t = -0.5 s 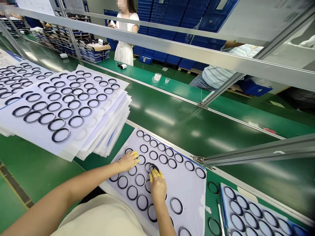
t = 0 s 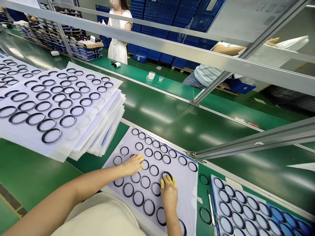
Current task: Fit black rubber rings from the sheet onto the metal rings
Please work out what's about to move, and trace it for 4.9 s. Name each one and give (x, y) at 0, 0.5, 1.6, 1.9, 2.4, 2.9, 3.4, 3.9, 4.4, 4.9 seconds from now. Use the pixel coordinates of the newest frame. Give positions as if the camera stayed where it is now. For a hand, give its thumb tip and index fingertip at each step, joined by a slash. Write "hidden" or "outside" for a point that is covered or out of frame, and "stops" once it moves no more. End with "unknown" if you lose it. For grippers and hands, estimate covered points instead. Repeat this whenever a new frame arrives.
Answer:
stack of shiny metal rings: (158, 155) (158, 155) (159, 157) (185, 160) (196, 164) (187, 170) (158, 193) (149, 197) (160, 210) (166, 232)
left hand: (141, 168)/(141, 167) (137, 156)/(139, 156) (148, 156)/(147, 154) (147, 148)/(147, 147) (137, 135)/(137, 132) (151, 140)/(147, 145) (163, 180)/(158, 178) (149, 180)/(151, 179) (152, 210)/(152, 177) outside/(166, 218)
right hand: (163, 179)/(161, 177) (168, 185)/(167, 182) (155, 159)/(157, 158) (180, 160)/(181, 160) (193, 169)/(193, 169) (187, 173)/(184, 172) (164, 202)/(154, 187) (154, 200)/(151, 202) (145, 221)/(138, 214) (142, 235)/(136, 214)

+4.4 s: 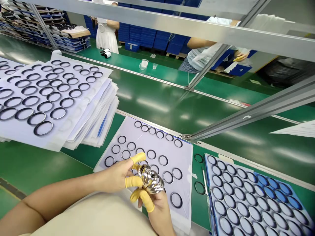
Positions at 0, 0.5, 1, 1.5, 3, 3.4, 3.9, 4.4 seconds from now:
stack of shiny metal rings: (151, 180) (155, 194) (152, 205) (153, 218) (151, 195) (153, 186) (159, 212) (167, 211)
left hand: (144, 181)/(146, 156) (149, 211)/(157, 186) (141, 230)/(158, 184) outside/(161, 192) (140, 193)/(148, 220) (146, 187)/(144, 219) outside (153, 205)/(161, 229)
right hand: (139, 191)/(133, 187) (137, 204)/(130, 186) (147, 209)/(128, 200) (143, 215)/(135, 217) (146, 202)/(142, 189) (172, 217)/(166, 193) outside/(141, 213) outside/(154, 190)

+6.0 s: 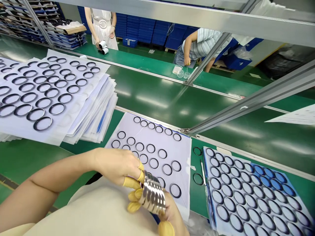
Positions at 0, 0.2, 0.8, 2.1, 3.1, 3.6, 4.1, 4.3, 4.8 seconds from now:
stack of shiny metal rings: (153, 194) (147, 188) (163, 189) (147, 164) (136, 130) (151, 136) (164, 141) (174, 146) hidden
left hand: (137, 186)/(137, 190) (127, 208)/(124, 205) (153, 197)/(161, 210) (138, 160)/(142, 167) (129, 126)/(130, 126) (131, 134)/(133, 135) (140, 139)/(140, 140) (139, 138)/(139, 138) (138, 121)/(138, 118)
right hand: outside/(132, 203) outside/(133, 191) outside/(145, 177) (144, 166)/(143, 162) (135, 132)/(136, 132) (147, 138)/(147, 137) (161, 144)/(161, 143) (169, 148)/(170, 148) (176, 139)/(178, 139)

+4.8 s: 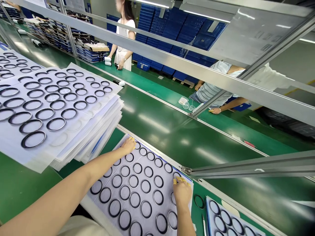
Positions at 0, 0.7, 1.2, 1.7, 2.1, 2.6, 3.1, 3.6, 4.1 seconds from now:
stack of shiny metal rings: (155, 159) (170, 169) (170, 168) (172, 167) (157, 158) (150, 183) (137, 214) (138, 227) outside
left hand: (137, 147)/(137, 143) (144, 156)/(144, 152) (146, 156)/(146, 152) (153, 163)/(154, 159) (155, 157)/(153, 155) (157, 182)/(152, 178) (141, 207)/(146, 195) (135, 212)/(139, 204) outside
right hand: (175, 178)/(177, 178) (168, 171)/(170, 172) (171, 172)/(170, 171) (170, 170)/(169, 170) (158, 163)/(159, 165) (160, 188)/(153, 184) (138, 220)/(136, 211) (125, 226)/(126, 220) outside

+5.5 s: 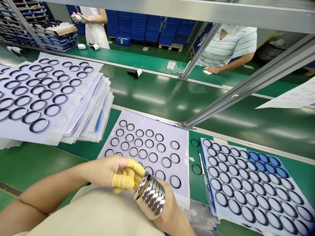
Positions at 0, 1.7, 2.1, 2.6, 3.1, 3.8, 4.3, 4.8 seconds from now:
stack of shiny metal rings: (150, 197) (159, 191) (155, 188) (151, 182) (149, 177) (155, 179) stops
left hand: (137, 185)/(142, 180) (147, 177)/(158, 205) (154, 181)/(150, 192) (151, 174)/(151, 183) (144, 168)/(145, 181) (137, 181)/(142, 186) (148, 191)/(155, 214) (142, 173)/(153, 200)
right hand: (144, 196)/(138, 206) outside/(148, 174) (150, 228)/(148, 174) (142, 199)/(143, 177) (166, 195)/(158, 187) (151, 199)/(137, 193) (150, 189)/(136, 184) (152, 225)/(144, 163)

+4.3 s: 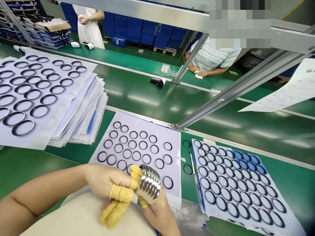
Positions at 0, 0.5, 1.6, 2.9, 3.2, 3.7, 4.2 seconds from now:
stack of shiny metal rings: (149, 184) (148, 183) (141, 182) (138, 122) (149, 124) (153, 128) (168, 135)
left hand: (138, 196)/(145, 218) (133, 178)/(144, 204) (132, 182)/(139, 185) (130, 121)/(129, 119) (130, 124)/(132, 124) (135, 127)/(137, 128) (126, 131)/(129, 130)
right hand: (141, 192)/(128, 188) (142, 230)/(136, 166) (132, 199)/(132, 198) (137, 121)/(137, 122) (145, 121)/(144, 123) (149, 128)/(149, 129) (165, 136)/(164, 136)

